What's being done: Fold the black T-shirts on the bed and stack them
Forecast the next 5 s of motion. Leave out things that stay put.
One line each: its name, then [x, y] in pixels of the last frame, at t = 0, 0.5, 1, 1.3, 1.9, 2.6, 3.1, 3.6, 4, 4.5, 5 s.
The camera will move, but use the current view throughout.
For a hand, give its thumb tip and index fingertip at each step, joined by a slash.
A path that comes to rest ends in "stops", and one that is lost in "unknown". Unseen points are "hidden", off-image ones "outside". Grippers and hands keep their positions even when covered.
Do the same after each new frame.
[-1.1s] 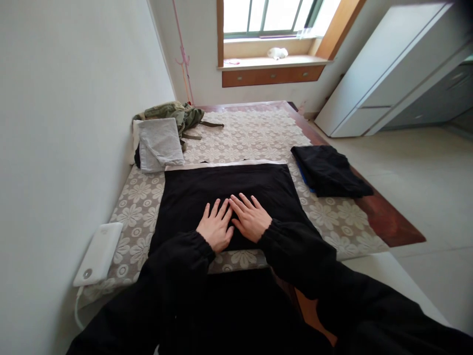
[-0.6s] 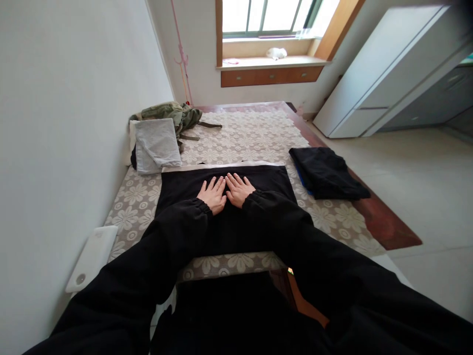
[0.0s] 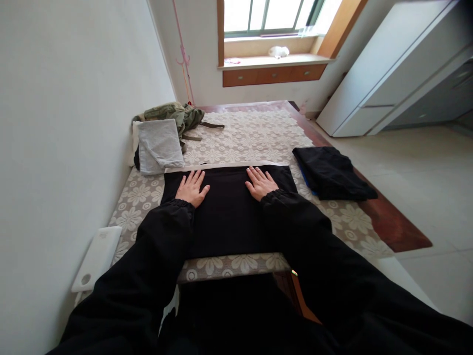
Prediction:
black T-shirt with pale stripe: [229, 204] [229, 204] [229, 204] [229, 204] [229, 209] [230, 208] [231, 207] [232, 204] [232, 206] [233, 210] [235, 223]
left hand: [208, 186]/[205, 173] [188, 186]/[185, 174] [170, 259]/[175, 236] [157, 264]/[165, 254] [155, 259]/[162, 248] [156, 255]/[159, 246] [155, 249]/[153, 241] [152, 246]/[151, 240] [151, 246]/[148, 241] [144, 257]/[142, 255] [127, 222]/[122, 217]
right hand: [247, 183]/[247, 170] [270, 178]/[272, 166] [309, 252]/[301, 240] [314, 250]/[307, 244] [318, 242]/[309, 238] [318, 223]/[318, 223] [319, 224]/[319, 224] [319, 224]/[318, 224] [319, 226]/[319, 225] [332, 241]/[325, 239] [348, 221]/[342, 220]

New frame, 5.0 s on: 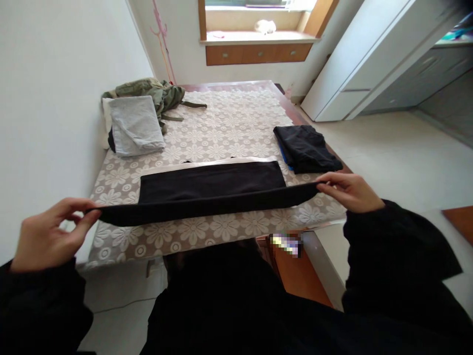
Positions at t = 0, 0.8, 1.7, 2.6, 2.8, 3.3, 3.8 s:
black T-shirt with pale stripe: [213, 192] [213, 180] [209, 180] stops
left hand: [102, 199]/[97, 195] [169, 172]/[169, 165] [212, 184]/[212, 167] [172, 184]/[167, 168] [176, 182]/[169, 170] [203, 170]/[202, 158] [204, 172]/[203, 160]
right hand: [313, 186]/[310, 187] [257, 164]/[254, 157] [215, 182]/[211, 167] [248, 177]/[248, 162] [244, 176]/[245, 162] [221, 172]/[218, 159] [220, 172]/[218, 159]

